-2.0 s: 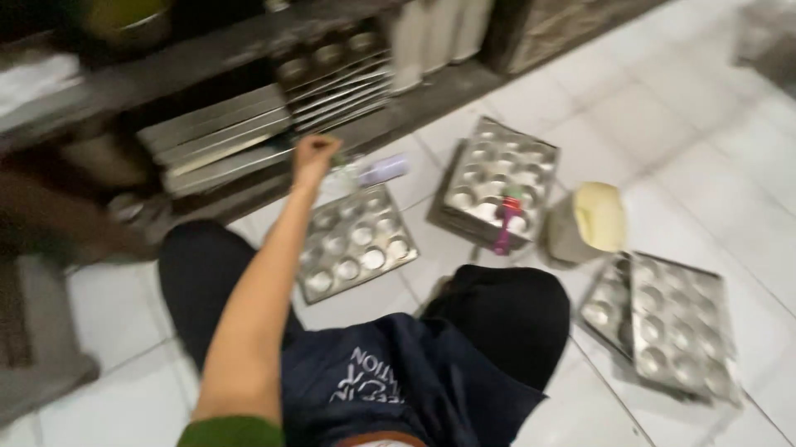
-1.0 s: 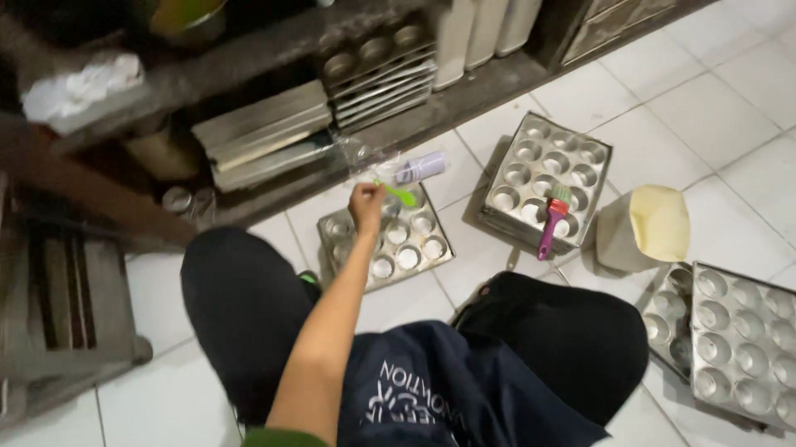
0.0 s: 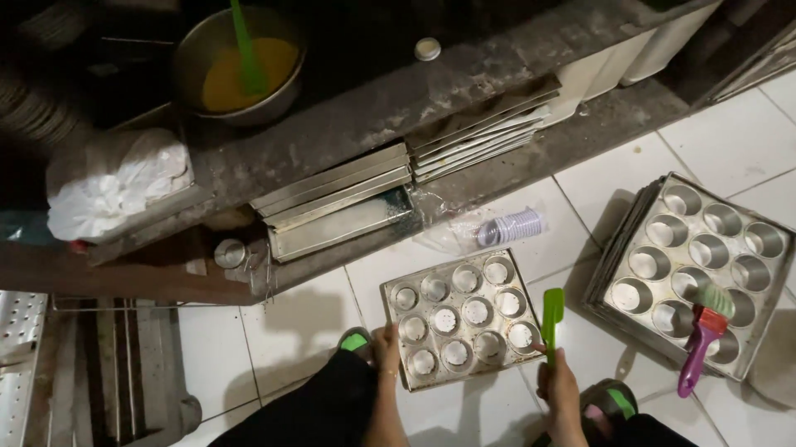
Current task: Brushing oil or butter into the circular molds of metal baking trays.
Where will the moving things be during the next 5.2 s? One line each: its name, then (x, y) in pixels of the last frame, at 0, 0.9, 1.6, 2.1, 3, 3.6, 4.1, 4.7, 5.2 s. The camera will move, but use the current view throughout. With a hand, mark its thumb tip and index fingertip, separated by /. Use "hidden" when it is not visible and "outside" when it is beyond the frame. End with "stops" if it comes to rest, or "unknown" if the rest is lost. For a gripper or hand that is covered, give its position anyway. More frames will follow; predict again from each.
green silicone spatula: (551, 325) (563, 255) (565, 303) (588, 285) (547, 306) (544, 311) (559, 302) (586, 277) (534, 302)
metal 12-cup baking tray with crumbs: (461, 318) (488, 291) (496, 342) (511, 341) (553, 370) (536, 362) (535, 364) (535, 346) (550, 353)
left hand: (398, 326)/(379, 327) (402, 273)/(431, 271) (366, 346)/(411, 315) (380, 346)/(414, 316) (405, 327)/(448, 312) (411, 339)/(432, 294) (406, 337)/(428, 296) (392, 323)/(438, 292) (393, 323)/(436, 290)
right hand: (554, 353)/(533, 349) (582, 282)/(584, 269) (606, 330)/(602, 301) (608, 336)/(610, 308) (600, 334)/(593, 308) (601, 333)/(592, 308) (616, 328)/(604, 300) (602, 314)/(601, 284) (578, 330)/(577, 301)

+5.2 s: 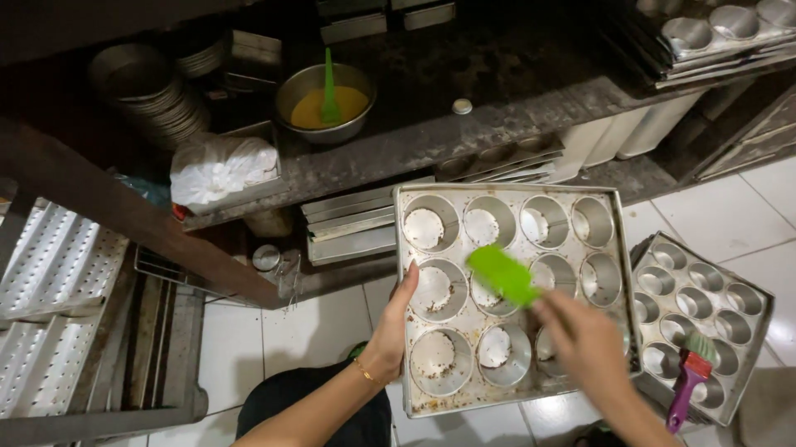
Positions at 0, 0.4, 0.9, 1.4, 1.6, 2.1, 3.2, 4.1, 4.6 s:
green silicone spatula: (514, 283) (518, 286) (516, 302) (506, 295) (505, 297) (535, 288) (538, 284) (526, 294) (540, 317)
metal 12-cup baking tray with crumbs: (515, 296) (515, 298) (495, 273) (481, 260) (482, 264) (484, 264) (503, 311) (495, 270) (491, 268)
left hand: (409, 265)/(441, 261) (413, 265)/(448, 266) (414, 270)/(425, 252) (416, 278)/(415, 256) (413, 276)/(414, 259) (400, 259)/(413, 245) (431, 264)/(444, 261) (394, 249)/(428, 248) (376, 249)/(412, 247)
right hand: (544, 304)/(545, 285) (549, 310)/(547, 293) (539, 326)/(543, 309) (527, 325)/(532, 305) (528, 330)/(533, 309) (562, 318)/(564, 297) (557, 294)/(560, 283) (547, 311)/(548, 298) (589, 332)/(555, 295)

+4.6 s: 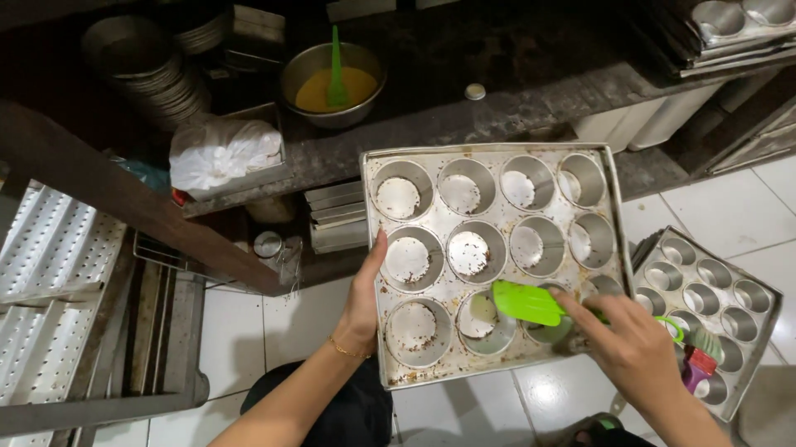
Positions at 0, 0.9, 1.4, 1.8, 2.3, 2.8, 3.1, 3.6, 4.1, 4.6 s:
green silicone spatula: (545, 309) (505, 303) (488, 290) (510, 296) (502, 291) (476, 316) (477, 307) (567, 279) (530, 287) (519, 301)
metal 12-cup baking tray with crumbs: (498, 258) (477, 239) (489, 236) (496, 231) (483, 240) (444, 218) (448, 225) (493, 244) (506, 264) (517, 275)
left hand: (379, 236)/(416, 234) (381, 258)/(412, 239) (389, 265)/(408, 243) (371, 238)/(403, 224) (390, 235)/(406, 224) (380, 239)/(378, 220) (383, 245)/(382, 222) (377, 234)/(415, 227) (399, 232)/(430, 233) (421, 240)/(451, 237)
right hand: (595, 326)/(561, 287) (541, 333)/(523, 298) (527, 328)/(511, 290) (529, 317)/(533, 299) (527, 322)/(529, 302) (522, 361)/(503, 319) (518, 361)/(503, 319) (587, 291)/(594, 284) (552, 297)/(555, 285) (540, 309)/(537, 292)

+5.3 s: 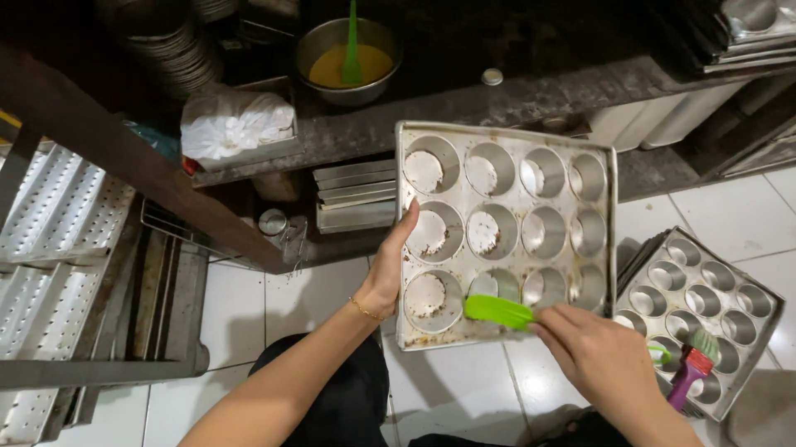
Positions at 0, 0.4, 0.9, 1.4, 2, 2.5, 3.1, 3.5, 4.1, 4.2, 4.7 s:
green silicone spatula: (515, 315) (529, 314) (526, 311) (510, 318) (464, 310) (461, 339) (471, 275) (497, 251) (539, 236) (529, 236) (484, 245)
metal 12-cup baking tray with crumbs: (507, 233) (501, 219) (528, 218) (518, 204) (543, 206) (524, 187) (552, 227) (560, 249) (548, 277) (545, 293) (542, 321)
left hand: (412, 205)/(435, 207) (392, 197)/(429, 197) (407, 200)/(443, 195) (399, 199)/(434, 189) (415, 213)/(447, 203) (400, 213)/(434, 197) (410, 222)/(456, 213) (421, 227)/(479, 229) (440, 232)/(484, 239) (443, 234)/(487, 245) (440, 239)/(474, 259)
right hand: (537, 326)/(542, 312) (552, 328)/(559, 317) (534, 331)/(544, 318) (524, 336)/(534, 326) (493, 341)/(495, 313) (493, 369)/(488, 337) (499, 314)/(504, 291) (514, 287)/(520, 273) (561, 258)/(561, 241) (554, 247)/(555, 229) (515, 242)/(508, 228)

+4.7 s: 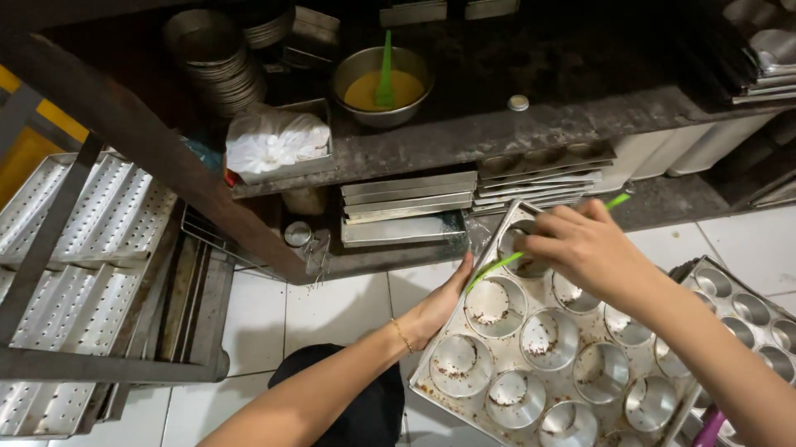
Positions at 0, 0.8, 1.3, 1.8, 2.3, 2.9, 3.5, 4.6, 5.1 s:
green silicone spatula: (507, 261) (601, 314) (582, 316) (570, 317) (579, 327) (576, 303) (548, 320) (533, 342) (519, 364)
metal 12-cup baking tray with crumbs: (566, 338) (532, 282) (527, 277) (536, 285) (540, 277) (527, 261) (527, 259) (553, 296) (554, 291)
left hand: (464, 254)/(496, 275) (430, 244)/(461, 256) (423, 237)/(456, 249) (430, 237)/(463, 252) (429, 232)/(461, 247) (423, 235)/(454, 243) (436, 242)/(465, 248) (487, 267)/(509, 274) (481, 262)/(503, 272)
right hand: (538, 258)/(531, 244) (622, 342)/(628, 329) (606, 336)/(611, 321) (588, 334)/(587, 321) (603, 347)/(603, 327) (579, 336)/(583, 322) (570, 340)/(573, 326) (570, 334)/(540, 325) (568, 356)/(532, 338)

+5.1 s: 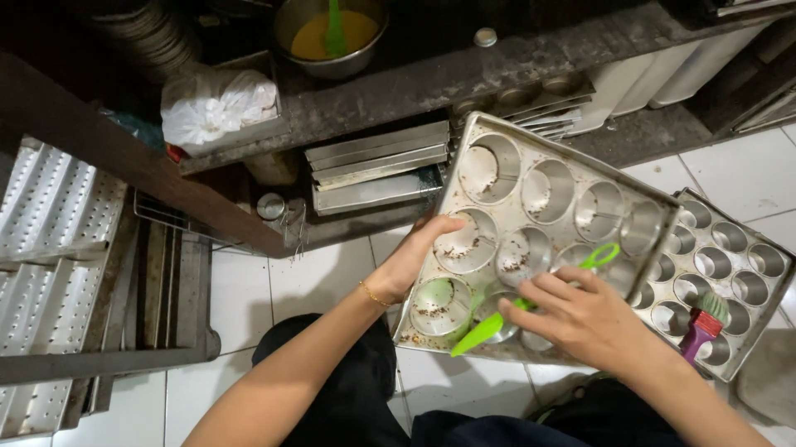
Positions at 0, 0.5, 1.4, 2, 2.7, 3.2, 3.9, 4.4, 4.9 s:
green silicone spatula: (498, 320) (475, 309) (461, 306) (469, 295) (517, 279) (487, 290) (514, 275) (512, 274) (503, 272)
metal 12-cup baking tray with crumbs: (532, 243) (540, 202) (560, 202) (565, 203) (538, 173) (558, 191) (530, 173) (492, 179) (467, 171)
left hand: (455, 219)/(480, 227) (428, 203)/(461, 203) (444, 221)/(456, 189) (447, 228)/(462, 187) (405, 200)/(433, 199) (419, 213)/(439, 188) (403, 191)/(434, 191) (395, 184)/(429, 185) (382, 194)/(411, 188)
right hand: (547, 309)/(510, 294) (495, 323)/(502, 309) (479, 312)/(489, 304) (487, 312)/(489, 298) (540, 289)/(549, 278) (500, 298)/(505, 287) (534, 287)/(543, 276) (540, 303)/(540, 283) (546, 319)/(539, 289)

